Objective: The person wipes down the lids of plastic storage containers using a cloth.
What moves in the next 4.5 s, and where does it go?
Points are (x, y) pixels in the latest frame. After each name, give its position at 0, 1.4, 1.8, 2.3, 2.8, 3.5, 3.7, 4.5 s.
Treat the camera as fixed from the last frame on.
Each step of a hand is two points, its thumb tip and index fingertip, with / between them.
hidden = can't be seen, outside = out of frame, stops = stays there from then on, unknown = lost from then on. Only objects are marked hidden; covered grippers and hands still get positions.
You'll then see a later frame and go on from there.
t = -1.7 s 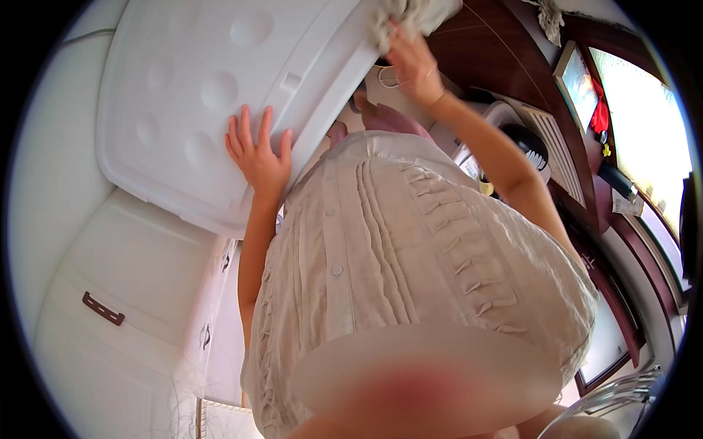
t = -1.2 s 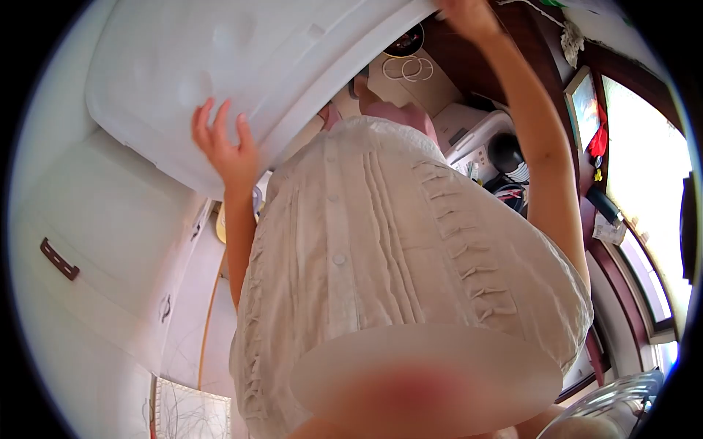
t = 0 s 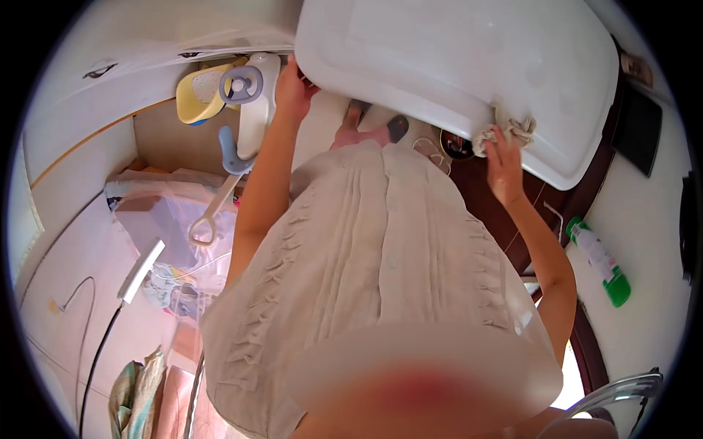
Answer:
beige cleaning cloth: (505, 131) outside outside outside hidden hidden hidden (620, 119)
left hand: (291, 56)/(311, 56) (328, 48)/(295, 28) (328, 52)/(297, 35) (330, 51)/(299, 32) (328, 57)/(299, 36) (319, 59)/(293, 38) (319, 57)/(293, 38) (326, 57)/(300, 35)
right hand: (493, 155)/(484, 138) outside outside outside unknown

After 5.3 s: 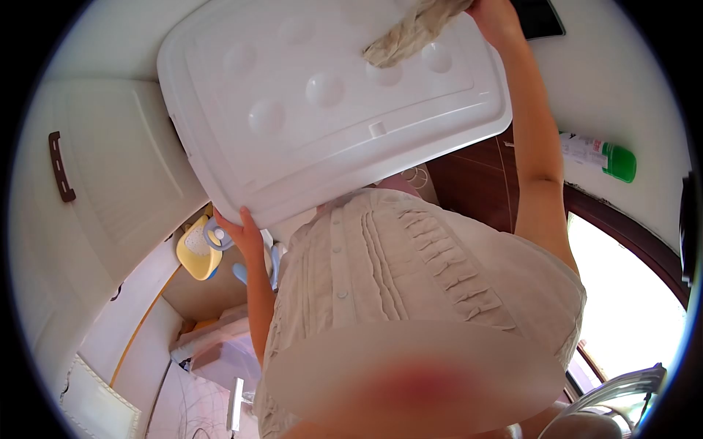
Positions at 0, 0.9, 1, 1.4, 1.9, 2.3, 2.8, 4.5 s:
beige cleaning cloth: (415, 31) (437, 29) (390, 44) (383, 34) outside (268, 10) (197, 74) hidden
right hand: outside outside outside (372, 35)/(373, 11) outside (218, 25)/(221, 9) (200, 107)/(194, 103) unknown

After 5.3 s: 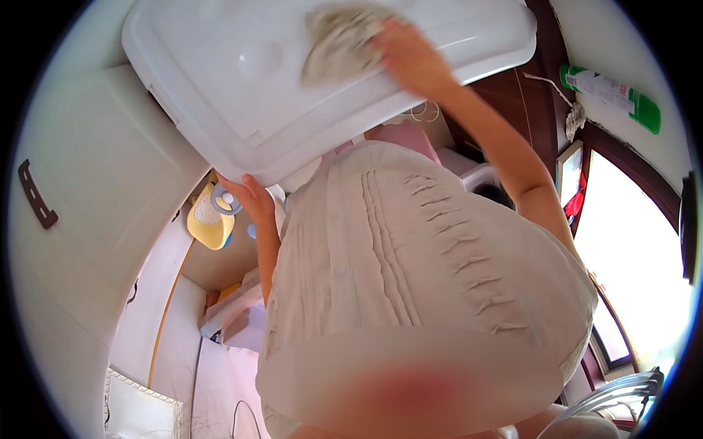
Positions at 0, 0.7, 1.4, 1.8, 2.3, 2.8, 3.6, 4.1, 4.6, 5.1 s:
beige cleaning cloth: (345, 42) (235, 134) (489, 45) (316, 78) outside hidden outside (397, 69) (522, 38) (300, 127)
left hand: (244, 175)/(217, 165) (235, 186)/(221, 161) (251, 171)/(220, 166) (244, 154)/(215, 159) (228, 156)/(215, 161) (227, 157)/(213, 162) (232, 152)/(214, 161) (231, 156)/(219, 161) (230, 158)/(220, 163) (222, 162)/(214, 167)
right hand: (390, 58)/(377, 39) (274, 190)/(255, 178) (496, 55)/(502, 39) (308, 120)/(290, 96) outside unknown

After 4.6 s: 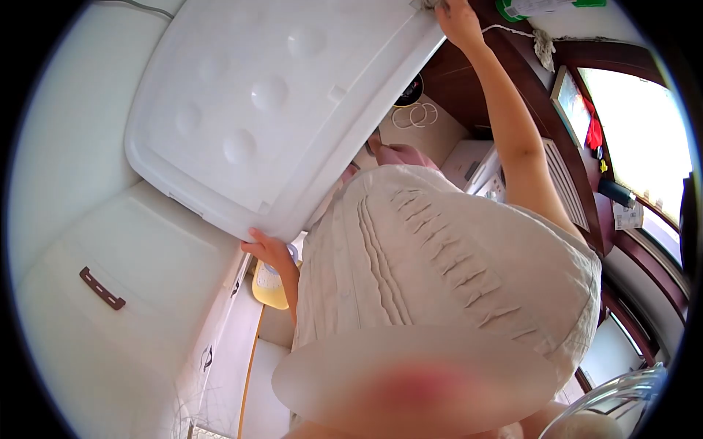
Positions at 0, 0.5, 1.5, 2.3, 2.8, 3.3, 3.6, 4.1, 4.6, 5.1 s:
beige cleaning cloth: (428, 5) (289, 187) hidden (373, 56) outside outside outside hidden hidden hidden
white storage container with dimpled lid: (264, 86) (264, 86) (264, 86) (264, 86) (264, 86) (275, 70) (287, 81) (315, 120) (300, 114) (323, 126)
right hand: (440, 3)/outside (298, 203)/(291, 197) unknown

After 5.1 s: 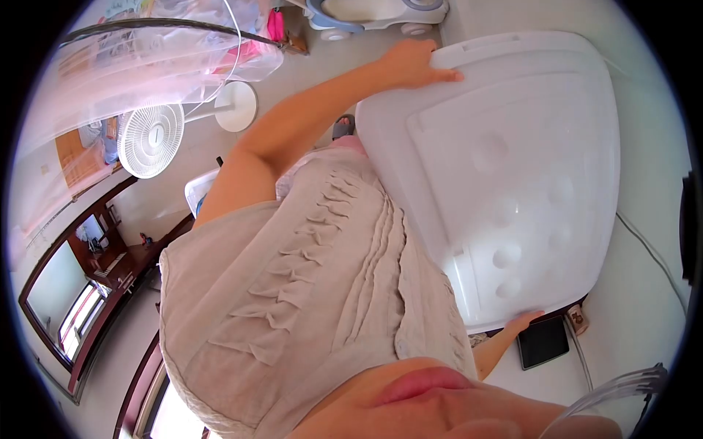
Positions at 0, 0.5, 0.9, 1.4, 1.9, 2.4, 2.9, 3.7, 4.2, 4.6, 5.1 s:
white storage container with dimpled lid: (511, 176) (463, 172) (413, 133) (382, 126) (351, 102) (335, 93) (333, 79) (324, 93) (322, 88) (314, 80) (321, 82)
left hand: (461, 82)/(431, 61) (325, 87)/(310, 76) (243, 113)/(238, 111) (228, 162)/(226, 162) (218, 174)/(220, 178) (209, 176)/(213, 181) (218, 178)/(223, 187) (236, 178)/(241, 191) (248, 183)/(255, 196) (250, 180)/(260, 194) (266, 178)/(276, 188)
right hand: (544, 311)/(530, 308) (533, 305)/(520, 306) (566, 243)/(554, 248) (574, 128)/(569, 149) (526, 52)/(545, 85) (497, 17)/(518, 45) outside/(497, 17) outside/(444, 4) outside outside outside

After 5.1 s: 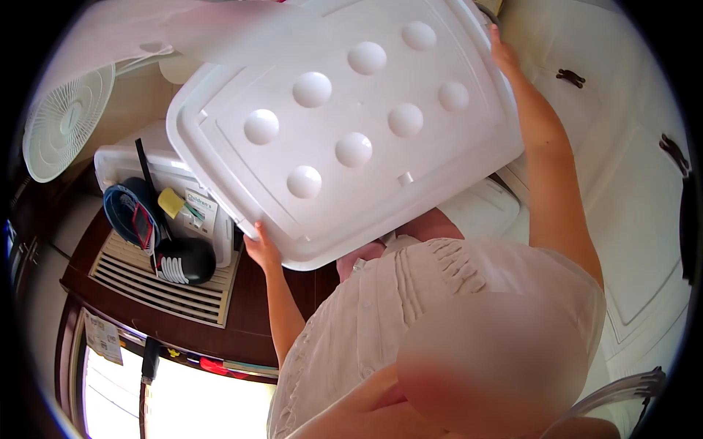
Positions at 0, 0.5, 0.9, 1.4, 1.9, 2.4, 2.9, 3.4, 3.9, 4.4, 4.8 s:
white storage container with dimpled lid: (349, 113) (351, 101) (352, 96) (353, 99) (351, 108) (368, 126) (378, 104) (360, 98) (365, 98) (343, 108) (341, 109)
left hand: (258, 220)/(256, 225) (269, 189)/(267, 196) (271, 182)/(267, 189) (271, 180)/(268, 184) (272, 176)/(269, 184) (307, 208)/(309, 214) (322, 196)/(321, 197) (316, 188)/(321, 190) (316, 188)/(320, 191) (323, 192)/(319, 197) (324, 210)/(316, 215)
right hand: (491, 25)/(496, 48) (486, 27)/(491, 48) (475, 25)/(483, 48) (474, 36)/(482, 54) (431, 173)/(414, 173) (444, 170)/(428, 172) (456, 146)/(438, 151) (446, 140)/(430, 144) (412, 168)/(414, 168) (391, 234)/(407, 234) (386, 233)/(405, 234)

